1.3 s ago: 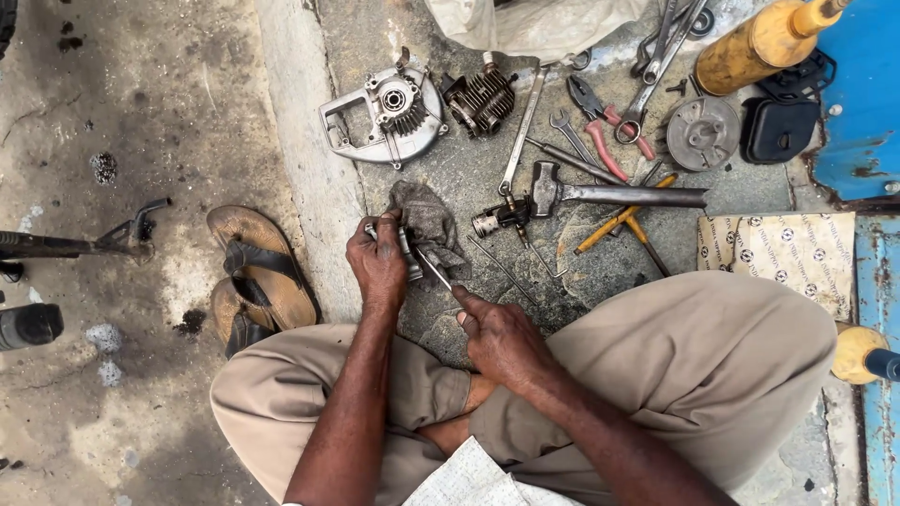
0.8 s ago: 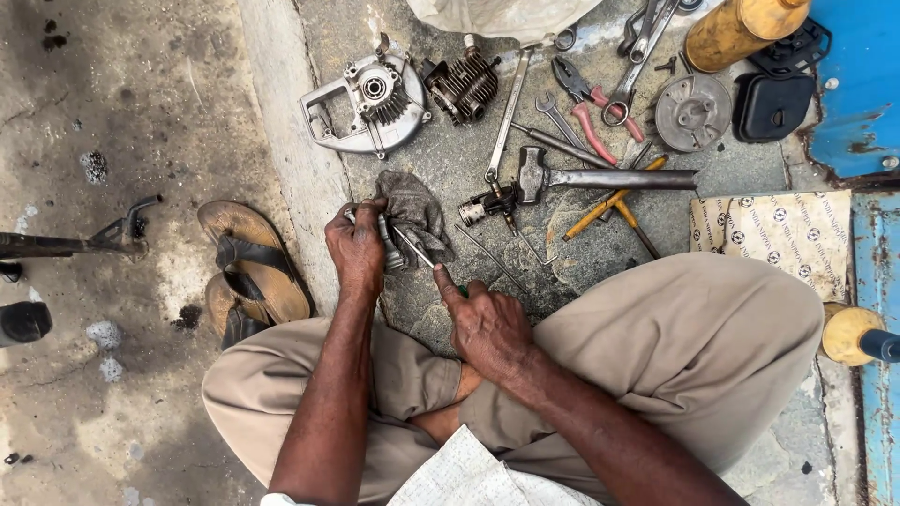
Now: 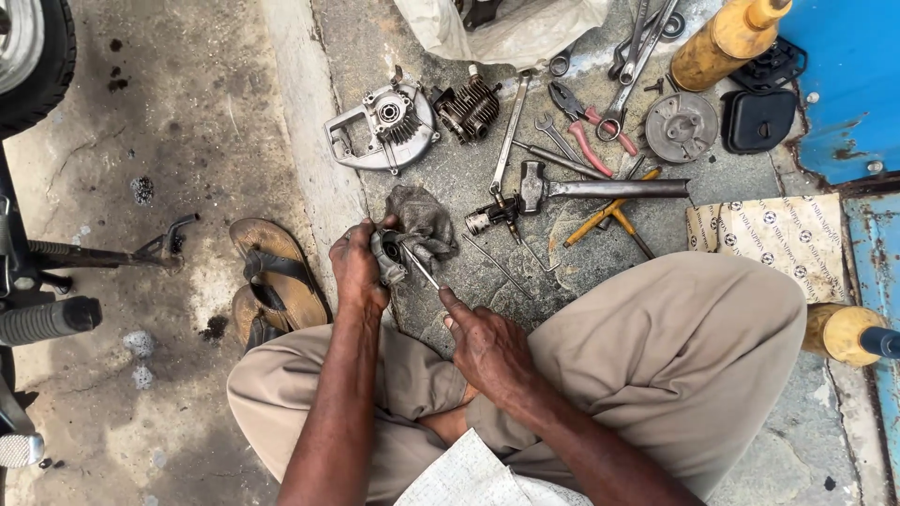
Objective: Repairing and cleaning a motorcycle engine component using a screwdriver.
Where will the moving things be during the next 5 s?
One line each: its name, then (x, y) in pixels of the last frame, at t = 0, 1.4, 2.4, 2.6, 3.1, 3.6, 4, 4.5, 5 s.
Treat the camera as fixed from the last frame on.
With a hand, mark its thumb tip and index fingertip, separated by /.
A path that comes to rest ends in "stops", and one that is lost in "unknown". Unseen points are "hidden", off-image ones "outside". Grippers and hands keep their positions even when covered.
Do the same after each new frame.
small silver crankcase half with bearing: (388, 254) (381, 304) (378, 292) (366, 290) (353, 299) (370, 298) (362, 301) (347, 302) (355, 296)
green-handled screwdriver: (444, 295) (466, 343) (478, 325) (491, 310) (452, 250) (381, 319) (418, 312) (461, 288) (401, 313)
dirty grey rag: (422, 222) (401, 262) (357, 225) (400, 259) (428, 229) (398, 298) (405, 327) (457, 283) (395, 339)
left hand: (369, 223)/(374, 226) (341, 275)/(361, 267) (343, 265)/(366, 262) (326, 265)/(349, 261) (311, 263)/(338, 269) (344, 269)/(364, 266) (345, 275)/(366, 277) (314, 273)/(330, 273) (339, 274)/(359, 276)
right hand: (454, 327)/(445, 291) (496, 389)/(460, 335) (504, 366)/(475, 316) (513, 350)/(491, 299) (441, 260)/(445, 217) (388, 347)/(376, 305) (389, 330)/(387, 298) (460, 308)/(439, 284) (374, 334)/(378, 312)

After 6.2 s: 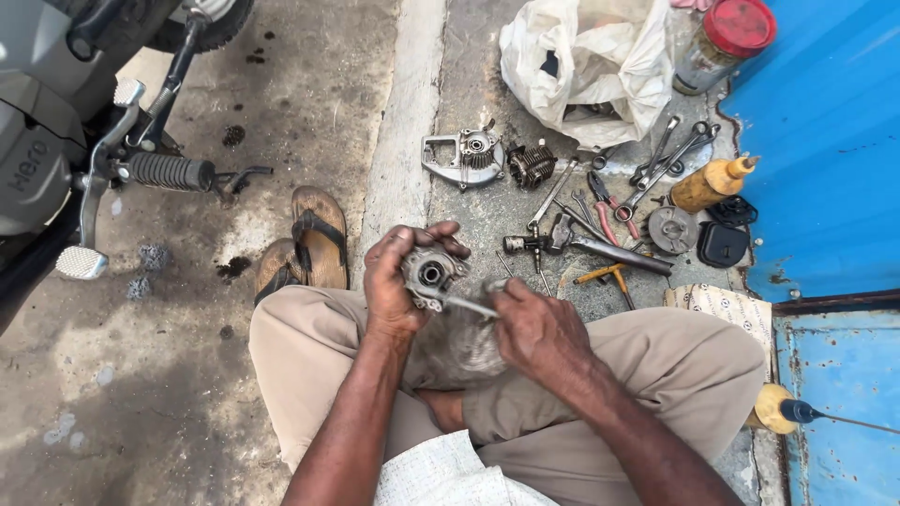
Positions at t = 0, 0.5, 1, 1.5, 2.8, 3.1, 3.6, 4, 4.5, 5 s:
small silver crankcase half with bearing: (432, 275) (437, 275) (449, 296) (458, 280) stops
green-handled screwdriver: (492, 312) (532, 289) (542, 321) (527, 303) (528, 269) stops
dirty grey rag: (465, 337) (493, 341) stops
left hand: (408, 236)/(423, 242) (412, 232)/(432, 243) (432, 259)/(446, 269) (460, 244)/(459, 248) (464, 292)/(462, 254) stops
right hand: (502, 325)/(501, 316) (519, 299)/(533, 279) (554, 322)/(534, 304) (517, 314)/(515, 300) (483, 274)/(479, 268) stops

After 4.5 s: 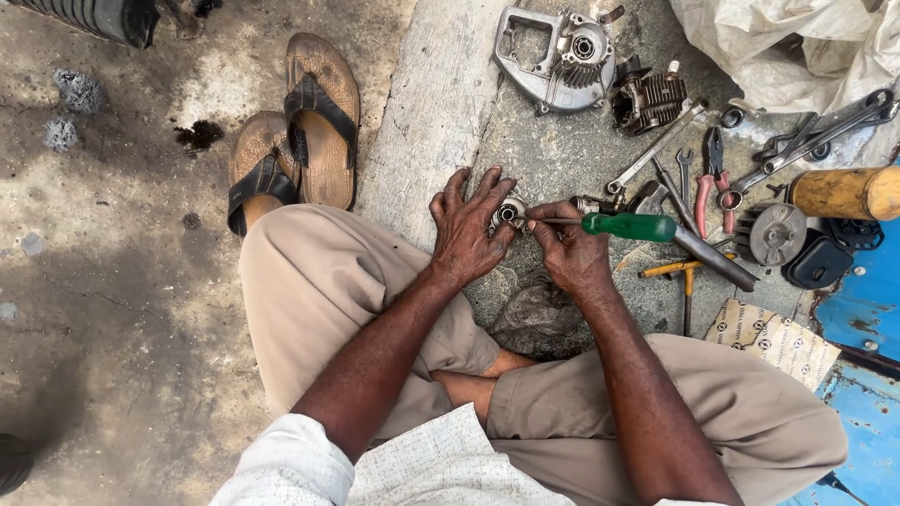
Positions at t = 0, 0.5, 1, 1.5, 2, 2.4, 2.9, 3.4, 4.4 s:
green-handled screwdriver: (588, 222) (591, 230) (587, 238) (581, 232) (578, 228) (577, 218) (582, 214) (598, 216) (572, 283)

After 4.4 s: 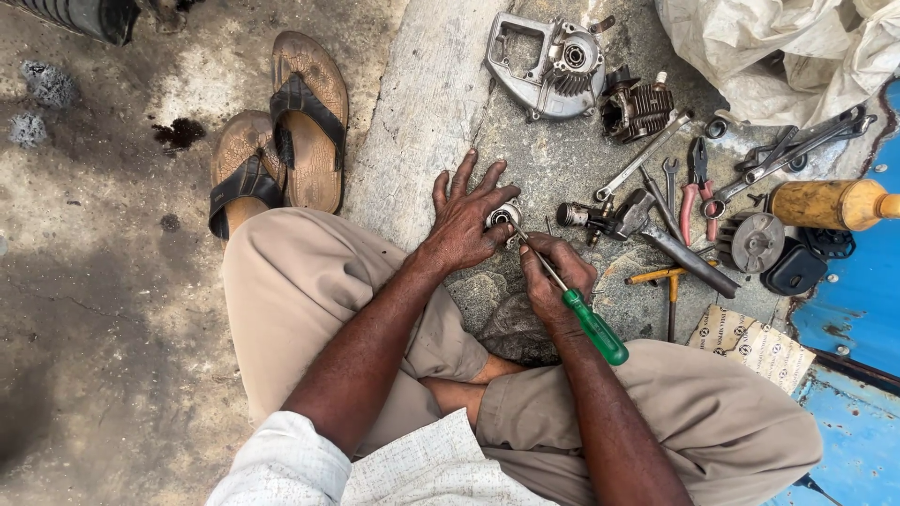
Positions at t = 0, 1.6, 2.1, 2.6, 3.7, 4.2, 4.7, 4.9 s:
small silver crankcase half with bearing: (502, 221) hidden hidden (474, 164) (478, 158) (492, 130) (490, 122) (490, 119)
green-handled screwdriver: (567, 292) hidden hidden hidden (534, 227) (547, 203) (550, 193) (551, 189)

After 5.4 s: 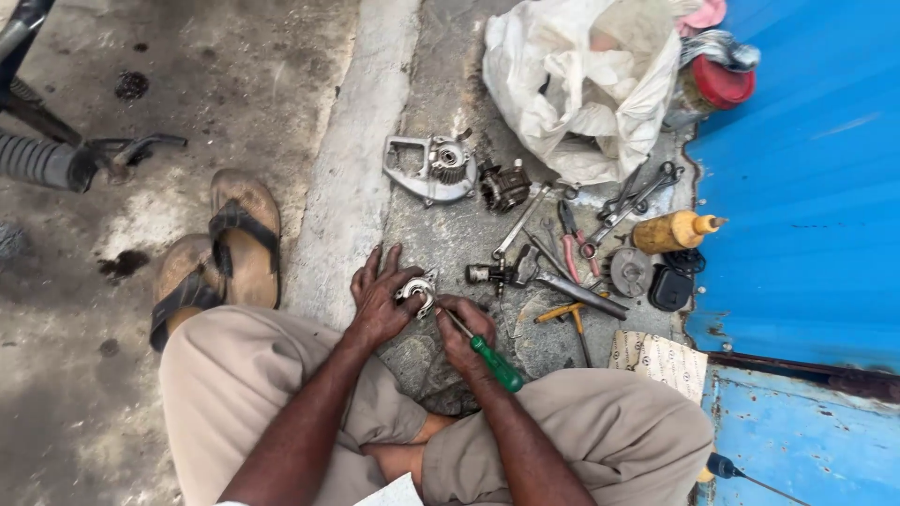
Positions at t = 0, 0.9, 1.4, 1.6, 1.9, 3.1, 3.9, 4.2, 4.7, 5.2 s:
left hand: (424, 302)/(421, 275) (423, 303)/(417, 276) (423, 304)/(417, 275) (424, 303)/(417, 276) (423, 309)/(416, 284) (416, 313)/(401, 266) (408, 297)/(410, 275) (409, 298)/(411, 277) (409, 303)/(413, 283) (411, 303)/(415, 283)

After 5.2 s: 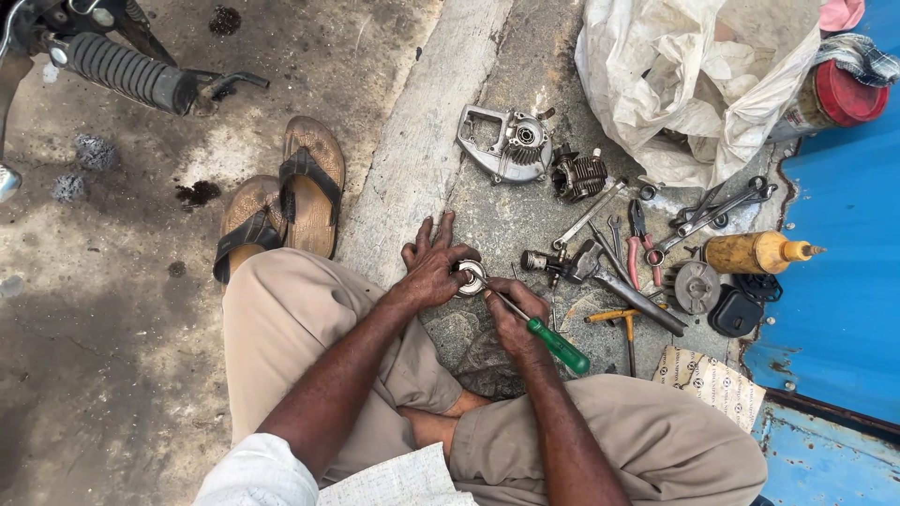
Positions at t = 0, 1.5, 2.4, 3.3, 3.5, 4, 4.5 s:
left hand: (469, 282)/(475, 262) (459, 282)/(460, 257) (467, 287)/(466, 266) (457, 288)/(457, 258) (459, 288)/(460, 261) stops

